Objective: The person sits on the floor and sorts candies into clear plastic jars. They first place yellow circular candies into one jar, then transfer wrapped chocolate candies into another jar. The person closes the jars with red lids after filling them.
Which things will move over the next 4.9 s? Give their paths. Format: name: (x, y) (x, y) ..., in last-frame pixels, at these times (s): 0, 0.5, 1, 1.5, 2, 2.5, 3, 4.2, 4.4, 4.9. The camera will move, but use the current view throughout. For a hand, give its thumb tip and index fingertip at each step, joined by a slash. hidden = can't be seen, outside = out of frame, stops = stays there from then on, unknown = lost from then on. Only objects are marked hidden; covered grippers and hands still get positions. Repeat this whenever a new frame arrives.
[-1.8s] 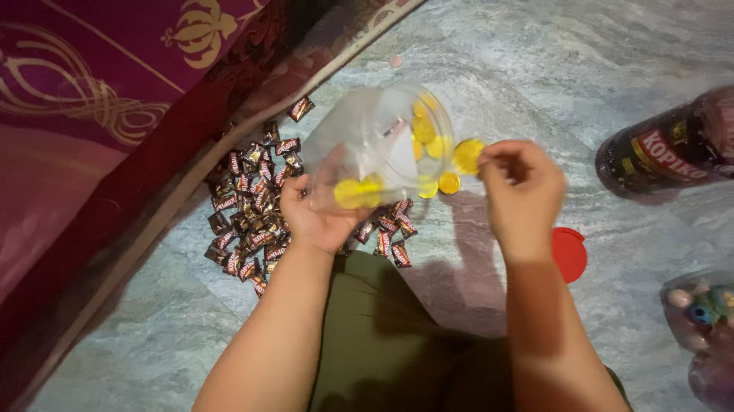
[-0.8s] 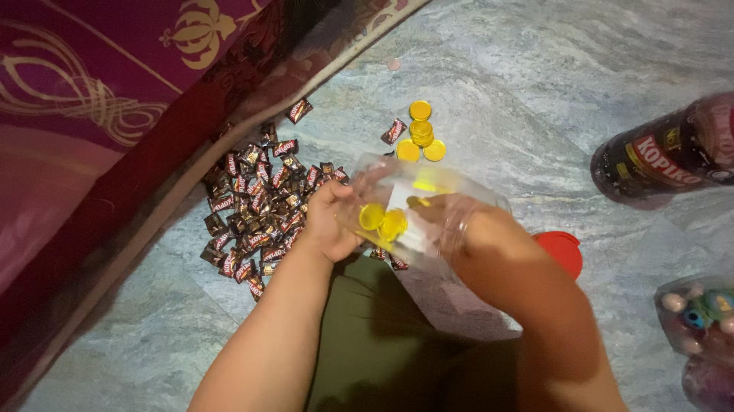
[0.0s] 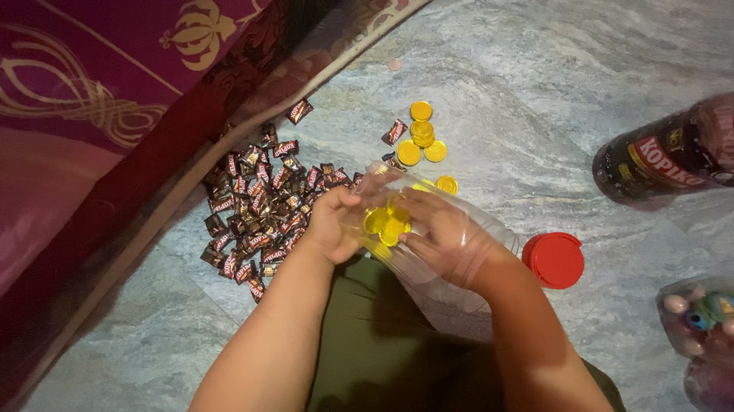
clear plastic jar: (434, 232) (409, 203) (359, 144) (355, 142) (357, 144) (359, 139) (382, 172) (433, 232) (437, 231) (423, 207)
gold coin candy: (397, 211) (385, 191) hidden hidden hidden hidden hidden hidden hidden hidden
gold coin candy: (446, 185) (446, 185) (446, 185) (441, 183) (441, 196) (447, 165) (515, 137) (399, 208) (394, 202) (390, 182)
left hand: (353, 197)/(395, 175) (329, 184)/(371, 162) (288, 175)/(323, 146) (283, 174)/(320, 145) (285, 175)/(322, 146) (287, 171)/(325, 143) (300, 176)/(352, 146) (352, 198)/(395, 178) (354, 201)/(398, 180) (343, 188)/(384, 169)
right hand: (401, 239)/(391, 205) (448, 226)/(422, 192) (472, 180)/(465, 171) (428, 211)/(431, 175) (433, 202)/(441, 187) (448, 172)/(458, 154) (515, 156)/(531, 130) (416, 239)/(395, 204) (413, 249)/(394, 217) (452, 229)/(429, 209)

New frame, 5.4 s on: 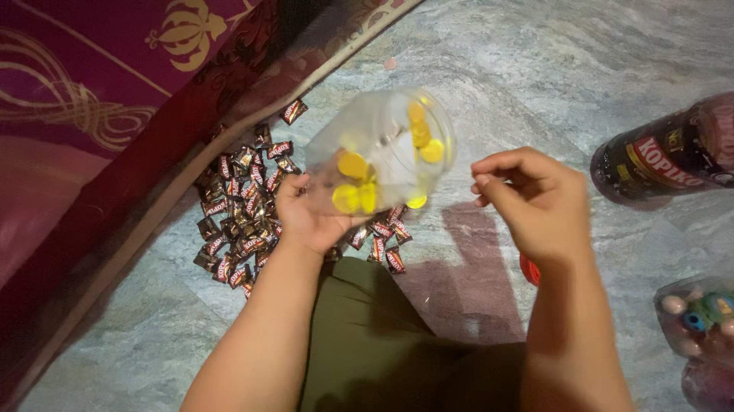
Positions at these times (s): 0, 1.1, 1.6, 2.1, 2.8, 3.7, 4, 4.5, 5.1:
clear plastic jar: (378, 153) (368, 149) (379, 160) (406, 185) (440, 231) (420, 196) (389, 162) (354, 138) (320, 138)
gold coin candy: (352, 165) (340, 164) (348, 162) (370, 170) hidden hidden hidden hidden hidden
gold coin candy: (415, 198) (411, 212) (481, 151) (450, 192) (393, 223) hidden hidden hidden hidden
gold coin candy: (398, 148) (398, 148) (398, 148) (398, 148) (398, 148) (398, 148) (398, 148) (398, 148) (397, 163)
left hand: (305, 174)/(346, 150) (292, 175)/(332, 153) (299, 177)/(343, 149) (319, 181)/(365, 155) (360, 200)/(401, 186) (337, 184)/(381, 166) (308, 177)/(352, 151) (285, 178)/(324, 148) (269, 184)/(308, 154)
right hand: (480, 180)/(479, 169) (414, 210)/(420, 201) (502, 155)/(505, 138) (484, 199)/(473, 185) (407, 242)/(391, 200) (452, 218)/(440, 201) (479, 174)/(476, 160) (414, 203)/(411, 169) (408, 211)/(400, 169)

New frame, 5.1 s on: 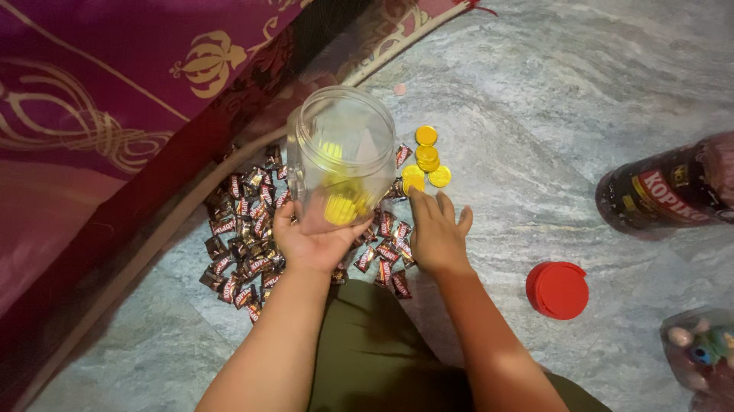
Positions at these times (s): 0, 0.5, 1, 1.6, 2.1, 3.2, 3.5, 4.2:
clear plastic jar: (341, 158) (348, 155) (360, 165) (381, 186) (424, 237) (436, 256) (415, 225) (375, 170)
gold coin candy: (414, 184) (414, 202) (415, 220) (490, 201) (435, 241) (418, 224) hidden hidden
gold coin candy: (413, 173) (413, 173) (413, 173) (413, 173) (413, 173) (413, 173) (413, 173) (432, 199)
left hand: (291, 201)/(328, 173) (288, 197)/(332, 167) (294, 194)/(331, 169) (312, 192)/(354, 170) (342, 207)/(390, 187) (359, 215)/(404, 208) (341, 204)/(384, 187) (307, 192)/(342, 170)
right hand: (421, 231)/(414, 189) (413, 230)/(415, 213) (425, 213)/(426, 207) (507, 203)/(517, 193) (447, 276)/(429, 262) (415, 272)/(385, 233) (469, 259)/(463, 238) (424, 229)/(417, 202)

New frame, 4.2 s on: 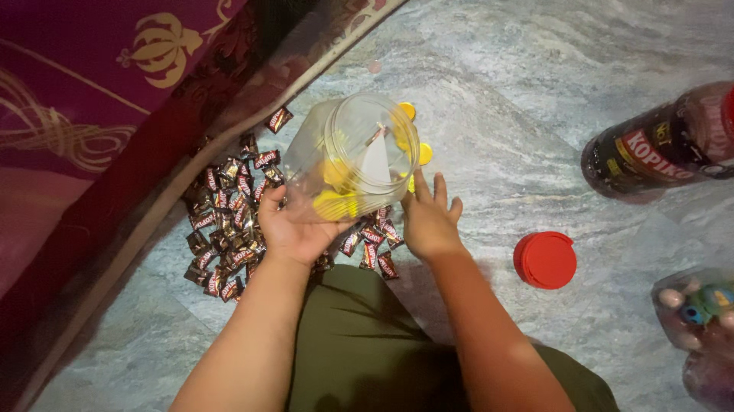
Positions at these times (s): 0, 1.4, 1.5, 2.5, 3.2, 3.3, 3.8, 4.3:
clear plastic jar: (351, 157) (373, 190) (380, 194) (419, 252) (416, 220) (402, 209) (372, 160) (371, 158)
gold coin candy: (412, 183) (429, 191) (421, 204) (378, 226) (381, 203) (375, 196) (348, 175) (349, 173)
left hand: (280, 186)/(317, 160) (296, 186)/(343, 163) (302, 188)/(348, 164) (341, 206)/(389, 199) (336, 194)/(379, 188) (328, 191)/(374, 183) (300, 184)/(342, 165) (297, 181)/(341, 165)
right hand: (410, 215)/(401, 187) (450, 194)/(442, 179) (441, 208)/(430, 193) (377, 256)/(359, 228) (394, 218)/(383, 213) (429, 217)/(414, 199) (444, 162)/(444, 147) (413, 206)/(418, 165)

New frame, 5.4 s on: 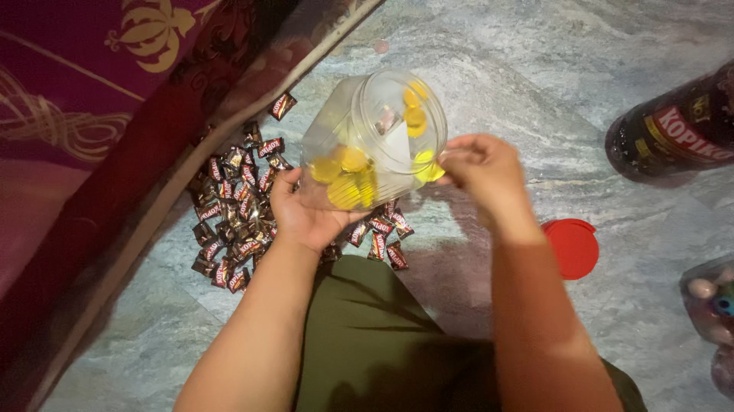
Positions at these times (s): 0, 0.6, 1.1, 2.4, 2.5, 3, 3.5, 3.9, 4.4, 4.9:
clear plastic jar: (374, 142) (380, 152) (403, 181) (424, 213) (414, 202) (378, 152) (375, 151) (376, 150) (376, 154) (380, 162)
gold coin candy: (429, 168) (488, 149) (440, 186) (391, 187) (385, 183) hidden hidden hidden hidden hidden
gold coin candy: (415, 94) (415, 94) (415, 94) (415, 94) (415, 94) (415, 94) (415, 94) (416, 120) (438, 207) (442, 217)
left hand: (297, 167)/(341, 148) (302, 167)/(352, 147) (321, 172)/(371, 158) (339, 180)/(385, 170) (332, 179)/(379, 166) (302, 174)/(348, 150) stops
right hand: (446, 161)/(446, 149) (521, 134)/(524, 116) (466, 181)/(451, 173) (409, 232)/(385, 209) (431, 234)/(403, 211) (463, 139)/(456, 131) (408, 137)/(414, 106) (400, 158)/(397, 124) (435, 229)/(430, 220) (432, 219)/(441, 187)

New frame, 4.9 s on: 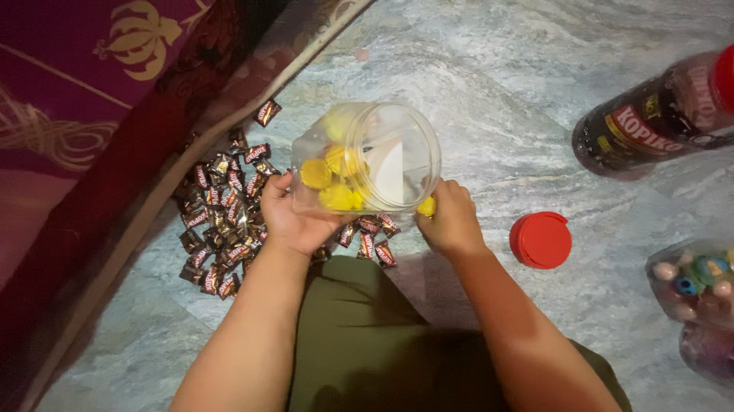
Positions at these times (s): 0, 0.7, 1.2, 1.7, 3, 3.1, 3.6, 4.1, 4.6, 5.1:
clear plastic jar: (366, 159) (405, 187) (400, 206) (420, 221) (336, 135) (336, 136) (334, 138) (341, 139) (384, 171) (431, 218)
gold coin candy: (425, 206) (559, 168) (456, 261) (374, 231) hidden hidden hidden hidden hidden hidden
gold coin candy: (396, 112) (396, 112) hidden hidden (432, 224) (426, 223) (413, 221) (430, 218) (483, 183) (410, 217)
left hand: (286, 174)/(334, 147) (302, 196)/(352, 161) (316, 204)/(357, 176) (333, 197)/(371, 172) (280, 187)/(314, 157) (279, 186)/(312, 157) (277, 186)/(313, 159) (280, 184)/(314, 154) (312, 184)/(352, 164) (352, 193)/(394, 175)
right hand: (419, 214)/(426, 183) (580, 152)/(557, 139) (448, 232)/(438, 207) (396, 226)/(387, 208) (436, 231)/(430, 203) (427, 241)/(422, 212) (417, 220)/(414, 213) (443, 212)/(431, 203) (517, 182)/(521, 154) (432, 240)/(414, 219)

